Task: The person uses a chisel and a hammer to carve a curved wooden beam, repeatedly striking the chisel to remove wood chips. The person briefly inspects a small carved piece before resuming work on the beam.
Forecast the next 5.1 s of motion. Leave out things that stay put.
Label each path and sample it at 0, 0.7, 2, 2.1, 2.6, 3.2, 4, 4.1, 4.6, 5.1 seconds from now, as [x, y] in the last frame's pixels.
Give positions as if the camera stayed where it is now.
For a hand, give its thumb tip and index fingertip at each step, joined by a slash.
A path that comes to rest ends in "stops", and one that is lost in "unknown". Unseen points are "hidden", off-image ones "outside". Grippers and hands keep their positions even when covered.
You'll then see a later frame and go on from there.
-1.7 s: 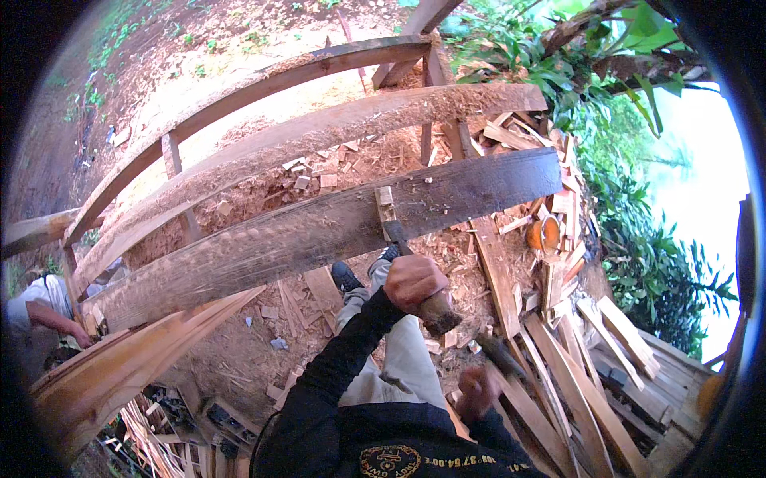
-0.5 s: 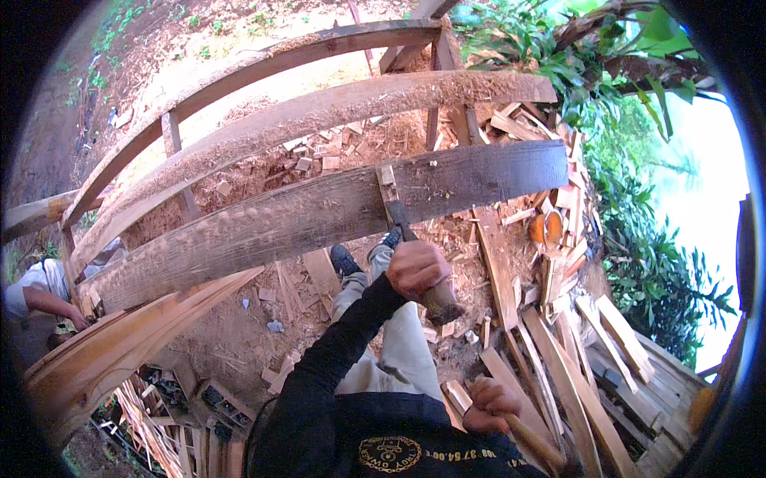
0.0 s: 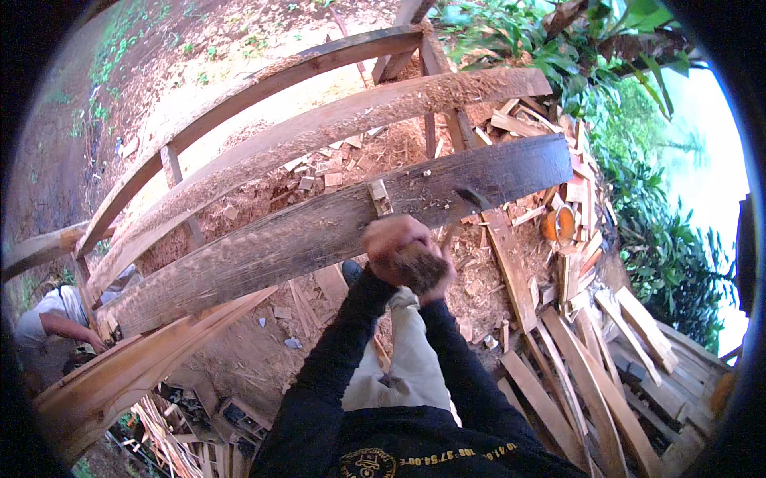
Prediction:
wooden-handled chisel: [413, 261] [311, 158] [437, 268] [437, 265] [428, 260] [423, 261] [424, 273] [430, 271] [419, 271] [415, 260]
hammer: [455, 225] [412, 201] [424, 201] [425, 199] [424, 204] [425, 203] [498, 255] [528, 293] [537, 342] [575, 438]
left hand: [434, 244]/[424, 239] [283, 121]/[291, 135] [473, 281]/[463, 268] [473, 283]/[464, 267] [456, 278]/[454, 260] [461, 278]/[449, 257] [452, 267]/[435, 257] [456, 267]/[440, 258] [446, 260]/[431, 254] [438, 250]/[425, 244]
right hand: [424, 253]/[426, 255] [390, 226]/[400, 235] [391, 237]/[400, 234] [392, 236]/[401, 231] [391, 238]/[399, 234] [397, 242]/[403, 241] [484, 284]/[475, 299] [510, 317]/[495, 334] [505, 384]/[495, 388] [512, 425]/[497, 398]

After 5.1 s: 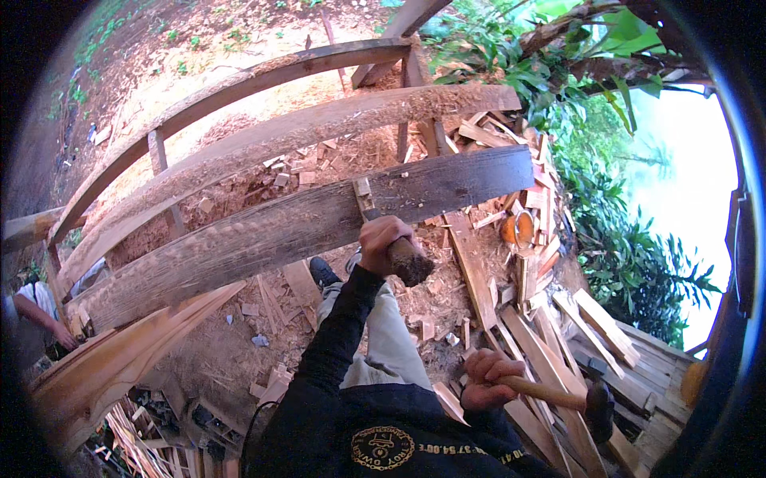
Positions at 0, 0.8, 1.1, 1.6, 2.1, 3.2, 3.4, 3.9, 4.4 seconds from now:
wooden-handled chisel: [399, 249] [397, 247] [396, 250] [400, 252] [400, 247] [408, 251] [411, 253] [401, 253] [403, 265]
hammer: [553, 396] [460, 326] [460, 309] [557, 406] [458, 314] [515, 383] [553, 396] [462, 317] [441, 242]
left hand: [419, 240]/[408, 234] [419, 235]/[407, 227] [420, 244]/[409, 236] [421, 238]/[410, 234] [419, 238]/[408, 232] [429, 241]/[418, 233] [431, 250]/[421, 239] [419, 246]/[410, 238] [422, 275]/[422, 265]
right hand: [496, 387]/[477, 368] [453, 352]/[450, 355] [454, 335]/[453, 341] [502, 357]/[486, 369] [448, 332]/[447, 345] [459, 332]/[458, 346] [480, 344]/[468, 351] [440, 327]/[447, 344] [415, 257]/[409, 265]

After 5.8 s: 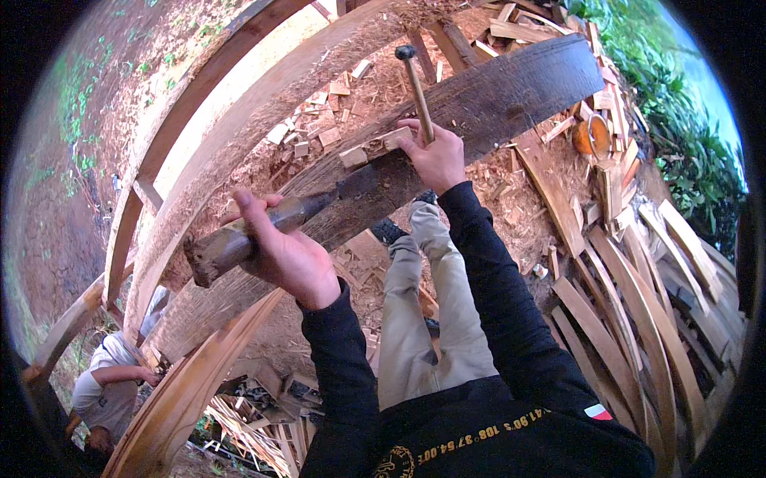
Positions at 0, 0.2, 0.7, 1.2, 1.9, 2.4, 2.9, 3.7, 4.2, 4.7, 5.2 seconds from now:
wooden-handled chisel: [279, 217] [275, 236] [298, 212] [302, 150] [317, 126] [334, 128] [340, 144] [333, 160] [337, 155] [337, 153] [339, 144]
hammer: [418, 93] [411, 90] [405, 89] [400, 88] [402, 88] [400, 90] [396, 88] [393, 92] [389, 94] stops
left hand: [241, 198]/[250, 208] [290, 208]/[265, 208] [333, 175]/[307, 178] [238, 101]/[276, 131] [315, 63]/[306, 92] [361, 81]/[333, 80] [342, 96]/[322, 98] [353, 113]/[324, 113] [336, 111]/[314, 117] [356, 111]/[325, 106] [335, 108]/[309, 104]

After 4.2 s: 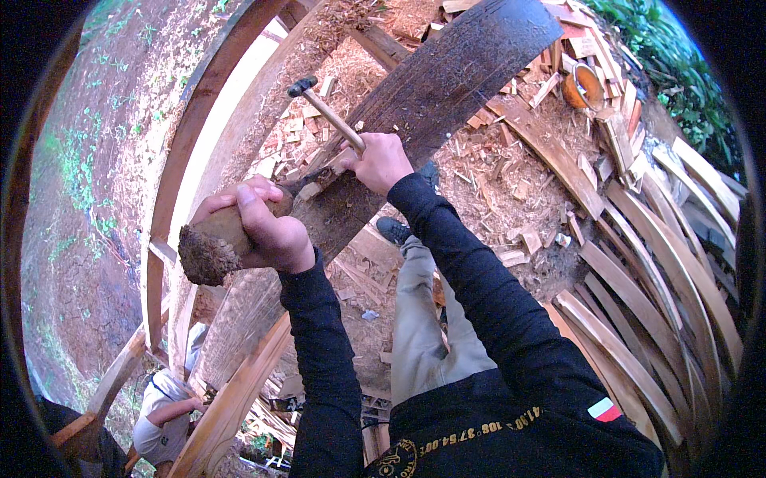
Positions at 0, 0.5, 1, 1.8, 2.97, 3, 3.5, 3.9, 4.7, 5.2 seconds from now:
wooden-handled chisel: [251, 219] [248, 218] [249, 211] [249, 196] [353, 183] [349, 182] [351, 202] [342, 205] [247, 310] [227, 264]
hammer: [332, 117] [331, 118] [329, 122] [328, 120] [404, 190] [433, 181] [466, 67] [516, 78] [348, 105] [366, 128]
small notched wooden block: [326, 178] [327, 175] [326, 178] [325, 178] [290, 193] [290, 193] [290, 193] [290, 193] [296, 177] [316, 190]
left hand: [239, 185]/[224, 196] [253, 179]/[229, 185] [237, 183]/[218, 188] [244, 163]/[221, 167] [364, 161]/[339, 156] [364, 156]/[340, 154] [393, 195]/[360, 183] [376, 182]/[348, 176] [263, 269]/[237, 281] [225, 227]/[217, 242]
right hand: [347, 163]/[349, 149] [344, 163]/[354, 154] [347, 164]/[349, 152] [346, 161]/[354, 158] [455, 253]/[472, 233] [477, 259]/[492, 244] [472, 125]/[485, 167] [519, 145]/[516, 183] [341, 137]/[374, 139] [360, 164]/[386, 165]

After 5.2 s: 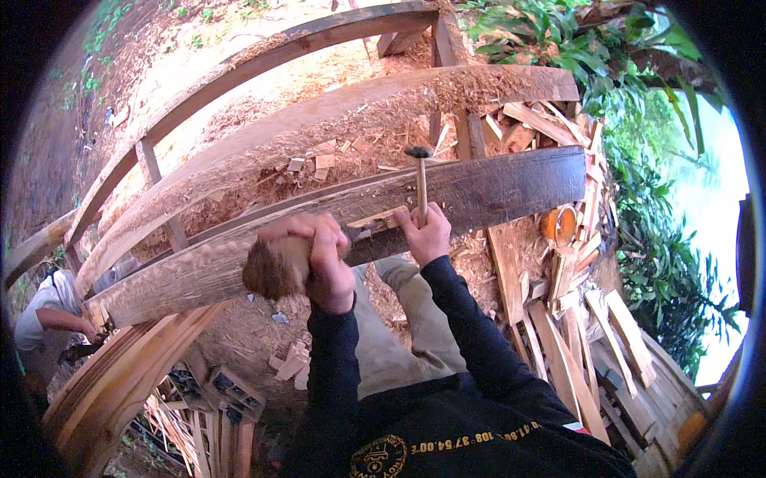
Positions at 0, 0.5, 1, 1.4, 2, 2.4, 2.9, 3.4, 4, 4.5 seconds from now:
wooden-handled chisel: [302, 255] [330, 181] [336, 171] [334, 171] [263, 290] [291, 305] [279, 285] [297, 264] [297, 266] [268, 266]
hammer: [421, 189] [416, 188] [414, 186] [413, 185] [306, 175] [390, 172] [375, 204] [370, 206] [367, 204] [370, 170]
small notched wooden block: [377, 222] [381, 223] [380, 224] [381, 224] [391, 202] [356, 210] [358, 221] [361, 216] [363, 218] [362, 226]
left hand: [321, 220]/[302, 227] [344, 174]/[329, 156] [353, 155]/[344, 146] [350, 155]/[341, 147] [191, 297]/[203, 278] [231, 310]/[251, 310] [244, 278]/[249, 285] [263, 261]/[263, 266] [270, 264]/[269, 271] [242, 264]/[230, 257]
right hand: [399, 212]/[417, 225] [397, 211]/[416, 225] [397, 210]/[415, 222] [397, 210]/[415, 220] [331, 197]/[339, 189] [388, 211]/[391, 188] [365, 236]/[379, 224] [359, 238]/[380, 238] [350, 242]/[376, 237] [379, 216]/[380, 195]

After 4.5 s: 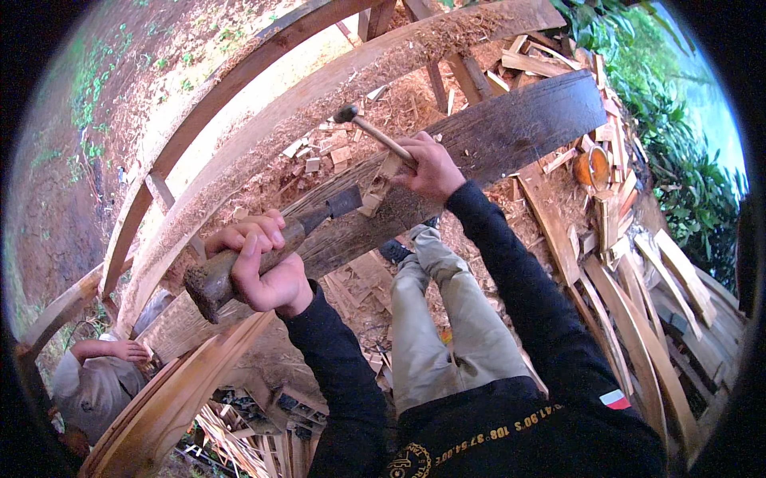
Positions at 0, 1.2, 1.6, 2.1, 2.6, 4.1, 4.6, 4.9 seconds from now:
wooden-handled chisel: [278, 241] [324, 164] [325, 154] [326, 155] [329, 155] [332, 144] stops
left hand: [248, 243]/[235, 239] [332, 123]/[313, 118] [337, 114]/[316, 109] [338, 114]/[318, 113] [336, 114]/[317, 111] [342, 104]/[323, 104] [337, 105]/[318, 105] [336, 104]/[317, 103]
right hand: [402, 181]/[395, 158] [398, 192]/[402, 171] stops

